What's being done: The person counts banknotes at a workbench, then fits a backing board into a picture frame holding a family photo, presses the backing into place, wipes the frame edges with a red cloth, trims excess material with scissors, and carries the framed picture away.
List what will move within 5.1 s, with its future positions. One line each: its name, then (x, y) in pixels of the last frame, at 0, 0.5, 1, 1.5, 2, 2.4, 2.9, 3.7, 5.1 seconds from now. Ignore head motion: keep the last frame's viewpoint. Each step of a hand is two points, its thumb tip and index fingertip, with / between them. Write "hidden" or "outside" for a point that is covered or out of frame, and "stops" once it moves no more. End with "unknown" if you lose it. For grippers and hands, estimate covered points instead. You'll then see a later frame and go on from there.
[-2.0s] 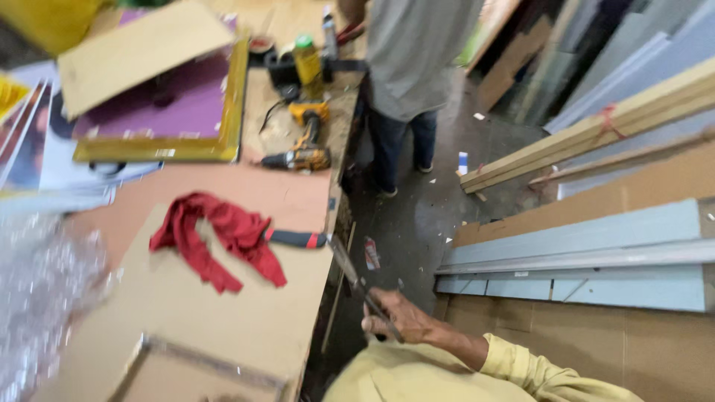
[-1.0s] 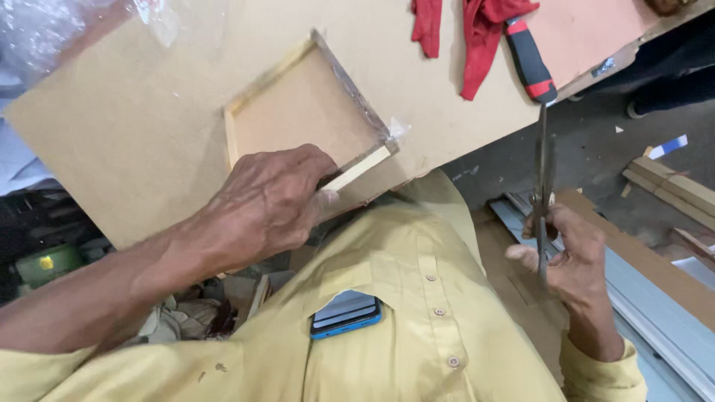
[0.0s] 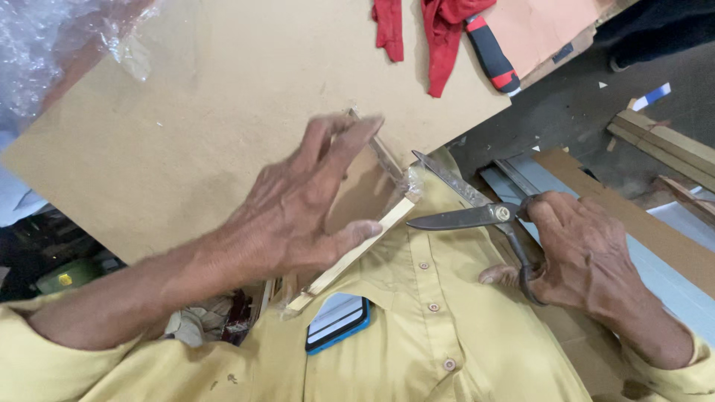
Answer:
large metal scissors: (500, 213) (513, 250) (459, 243) (447, 227) (514, 221) (518, 216) (510, 200) (651, 16) (461, 195)
light wooden frame with photo of four men: (349, 212) (340, 245) (339, 232) (344, 228) (344, 226) (333, 231) (329, 239) (345, 221) (331, 194)
left hand: (373, 237)/(371, 131) (405, 221)/(428, 195) (402, 189)/(404, 194) (414, 200)/(422, 196) (437, 145)/(468, 141) (410, 199)/(412, 192) (415, 215)/(425, 205) (424, 196)/(391, 145) (395, 148)/(401, 144)
right hand: (483, 279)/(532, 219) (502, 314)/(559, 279) (439, 309)/(495, 264) (426, 280)/(482, 257) (487, 294)/(541, 244) (530, 306)/(591, 222) (550, 282)/(601, 191) (603, 119)/(634, 100) (442, 247)/(488, 214)

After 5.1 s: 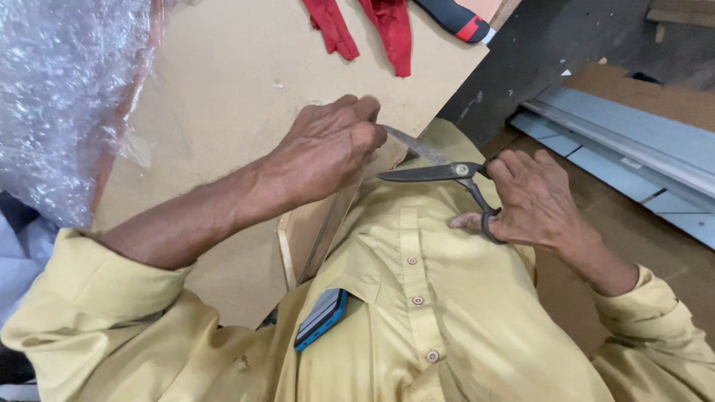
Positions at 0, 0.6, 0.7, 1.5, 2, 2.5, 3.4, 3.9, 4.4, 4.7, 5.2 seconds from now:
large metal scissors: (461, 170) (402, 146) (405, 144) (497, 128) (454, 117) (481, 40) (501, 72) (470, 138) (382, 127) (386, 124) (420, 82)
light wooden frame with photo of four men: (318, 218) (316, 206) (316, 206) (324, 215) (325, 222) (289, 238) (306, 196) (285, 223) (266, 232) stops
left hand: (363, 153)/(369, 145) (348, 138)/(342, 137) (342, 140)/(338, 138) (356, 168)/(356, 142) (367, 149)/(377, 135) (292, 118)/(285, 76) (291, 278)/(305, 254) (320, 162)/(310, 116) (304, 139)/(301, 131) (297, 140)/(295, 130) (232, 16)/outside
right hand: (458, 230)/(498, 180) (410, 199)/(449, 154) (414, 194)/(451, 152) (531, 196)/(560, 96) (516, 181)/(558, 76) (549, 95)/(584, 21) (505, 156)/(534, 119) (473, 222)/(522, 147) (412, 205)/(441, 125) (419, 190)/(451, 121) (458, 152)/(471, 79)

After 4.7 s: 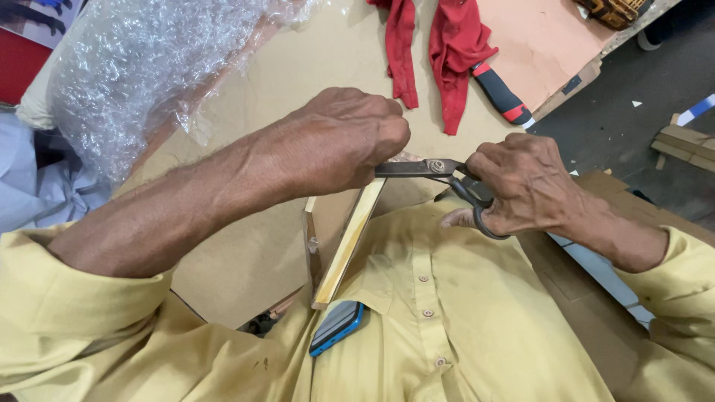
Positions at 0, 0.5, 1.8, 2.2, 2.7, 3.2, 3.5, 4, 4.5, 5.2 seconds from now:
large metal scissors: (436, 168) (467, 144) (511, 187) outside (588, 74) (538, 128) (526, 183) (505, 226) (476, 202) (443, 180)
light wooden frame with photo of four men: (341, 218) (342, 220) (352, 220) (355, 233) (314, 187) (353, 211) (357, 194) (348, 231) (356, 220) (352, 216)
left hand: (370, 159)/(374, 151) (379, 67)/(397, 49) (424, 207)/(428, 201) (414, 159)/(365, 132) (297, 255)/(299, 203) (326, 293)/(329, 274) (376, 217)/(356, 144) (404, 208)/(434, 176) (393, 167)/(405, 164) (395, 162)/(400, 157)
right hand: (448, 226)/(486, 180) (484, 205)/(506, 153) (582, 223)/(600, 161) (577, 103)/(629, 81) (585, 145)/(609, 137) (522, 184)/(546, 182) (513, 250)/(549, 196) (499, 286)/(553, 249) (470, 257)/(517, 219) (447, 224)/(480, 193)

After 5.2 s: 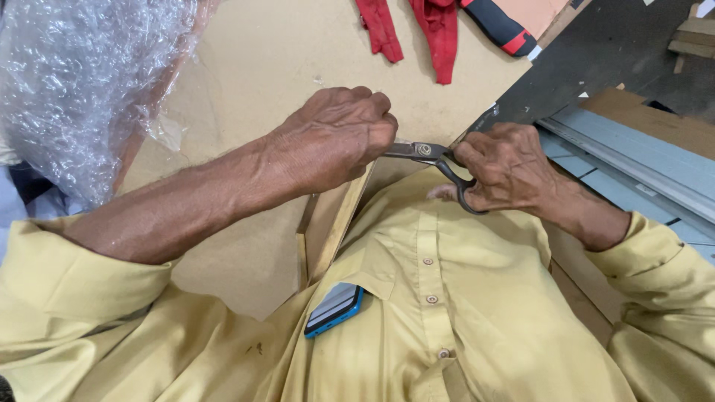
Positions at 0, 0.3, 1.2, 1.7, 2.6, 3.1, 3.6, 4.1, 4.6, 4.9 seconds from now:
large metal scissors: (423, 151) (466, 140) (484, 151) (496, 163) (439, 157) (416, 81) (400, 26) (372, 79) stops
light wooden frame with photo of four men: (332, 212) (328, 211) (311, 233) (313, 232) (308, 235) (302, 223) (300, 216) (297, 208) (309, 211) (317, 227)
left hand: (367, 145)/(371, 139) (350, 89)/(369, 68) (387, 176)/(380, 169) (396, 172)/(398, 167) (399, 163)/(402, 158) (438, 172)/(431, 163) (346, 199)/(331, 171) (319, 156)/(276, 128) (349, 183)/(280, 142) (368, 240)/(360, 229)
right hand: (434, 197)/(464, 158) (486, 206)/(531, 146) (540, 227)/(597, 128) (547, 240)/(610, 154) (506, 195)/(538, 138) outside outside (362, 130)/(345, 115) (369, 137)/(353, 128) (384, 147)/(368, 147)

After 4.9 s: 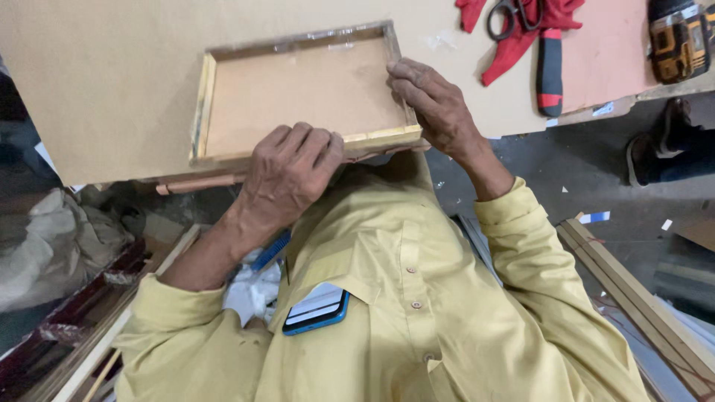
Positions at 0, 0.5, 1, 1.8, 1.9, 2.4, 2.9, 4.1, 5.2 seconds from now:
light wooden frame with photo of four men: (302, 95) (293, 108) (293, 115) (297, 116) (298, 113) (298, 116) (299, 117) outside outside
left hand: (328, 163)/(331, 143) (357, 155)/(352, 128) (368, 151)/(362, 129) (367, 132)/(365, 129) (364, 133)/(365, 130) (363, 139)/(362, 129) (370, 137)/(357, 128) outside outside
right hand: (400, 100)/(392, 83) (399, 149)/(400, 125) (382, 141)/(383, 128) (386, 133)/(382, 126) (384, 133)/(383, 127) (384, 132)/(380, 124) (381, 126)/(381, 116) (382, 113)/(431, 59) (376, 129)/(361, 96)

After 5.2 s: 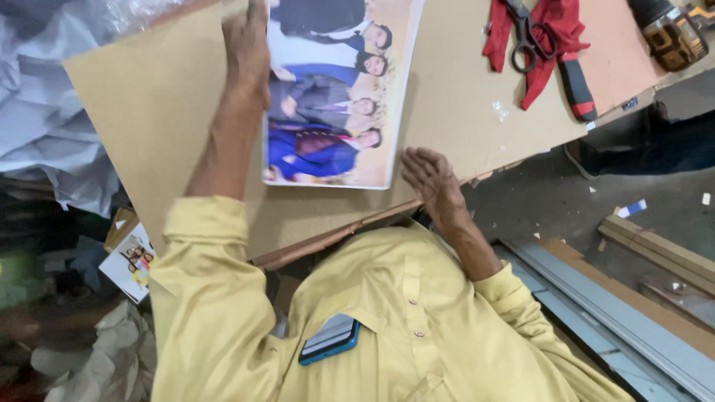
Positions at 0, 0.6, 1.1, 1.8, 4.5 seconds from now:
light wooden frame with photo of four men: (337, 84) (370, 114) (407, 144) (404, 161) (446, 85)
black-edged framed photo: hidden hidden hidden outside (330, 53)
left hand: (258, 7)/(275, 37) (458, 193)/(453, 127) (337, 5)/outside (324, 153)/(325, 146) (334, 9)/outside
right hand: (452, 168)/(422, 147) (475, 121)/(456, 110) (500, 148)/(484, 132) (517, 163)/(550, 108) (477, 83)/(484, 55)

